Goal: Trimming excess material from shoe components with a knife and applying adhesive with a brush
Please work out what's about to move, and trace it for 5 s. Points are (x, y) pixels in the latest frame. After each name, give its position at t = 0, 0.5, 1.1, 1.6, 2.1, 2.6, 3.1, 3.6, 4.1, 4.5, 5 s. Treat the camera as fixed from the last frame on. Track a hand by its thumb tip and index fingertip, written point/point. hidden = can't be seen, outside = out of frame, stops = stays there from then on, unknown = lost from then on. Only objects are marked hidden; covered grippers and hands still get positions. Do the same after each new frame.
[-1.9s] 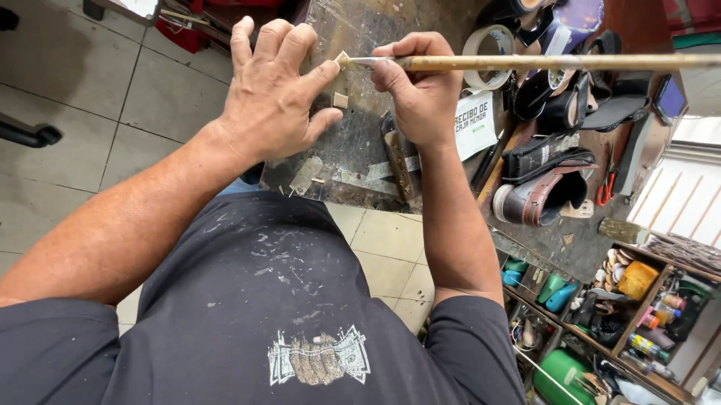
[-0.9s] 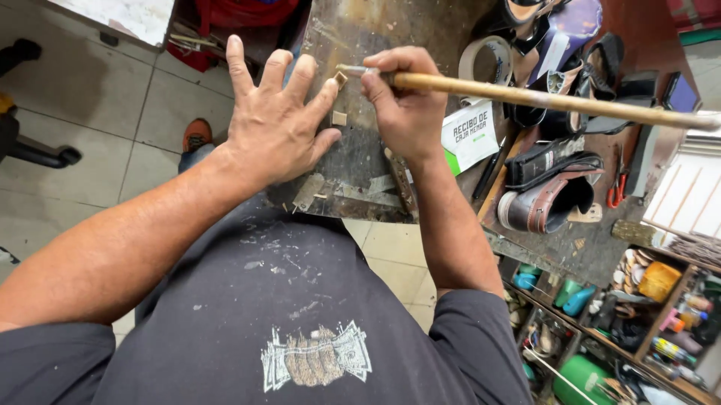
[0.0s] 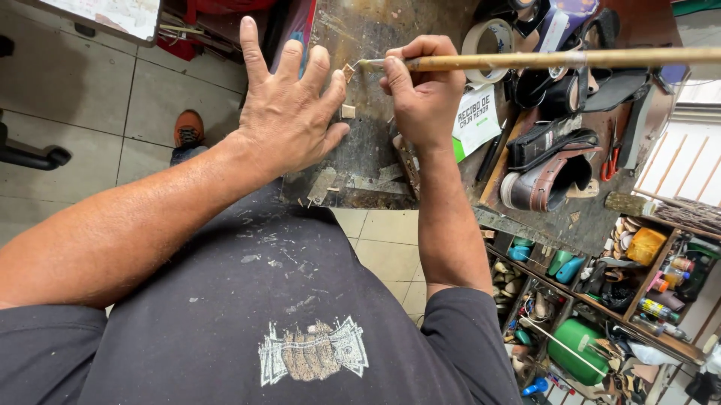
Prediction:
long wooden-handled glue brush: (535, 60) (537, 77) (516, 106) (508, 112) (520, 95) (520, 159) (524, 114) (525, 100) (522, 76) (524, 101) (526, 86)
left hand: (348, 132)/(342, 72) (348, 132)/(342, 73) (349, 133)/(320, 83) (345, 142)/(329, 114) (341, 161)/(343, 113) (342, 160)/(344, 113) (340, 161)/(342, 114) (340, 160)/(336, 119) (342, 162)/(318, 126) (341, 164)/(319, 122) (343, 166)/(323, 118)
right hand: (384, 57)/(400, 56) (374, 62)/(387, 60) (374, 90)/(382, 96) (369, 114)/(378, 117) (378, 93)/(394, 94) (380, 121)/(385, 127) (379, 108)/(384, 112) (372, 113)/(379, 117) (371, 98)/(385, 100) (364, 101)/(382, 108) (364, 106)/(379, 115)

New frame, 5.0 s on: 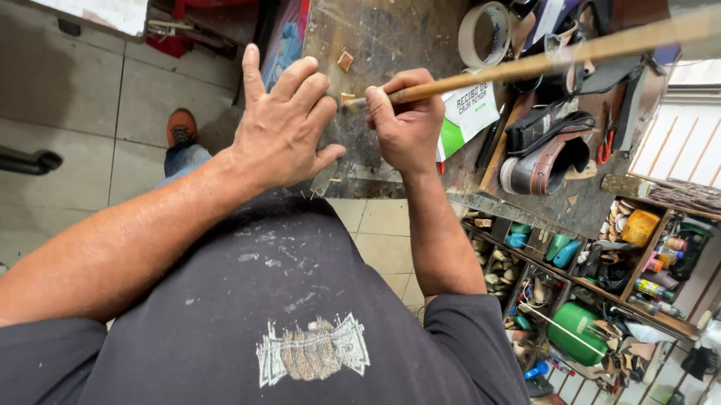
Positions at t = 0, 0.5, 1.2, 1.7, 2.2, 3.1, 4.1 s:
long wooden-handled glue brush: (524, 69) (533, 64) (487, 36) (482, 25) (458, 71) (392, 60) hidden
left hand: (343, 157)/(321, 109) (340, 157)/(339, 108) (342, 154)/(338, 106) (339, 157)/(337, 109) (337, 158)/(339, 110) (332, 137)/(336, 103) (459, 357)/(476, 348)
right hand: (364, 94)/(379, 103) (380, 79)/(396, 85) (360, 60)/(372, 63) (373, 40)/(388, 45) (370, 95)/(381, 100) (386, 128)/(412, 112) (526, 382)/(515, 346)

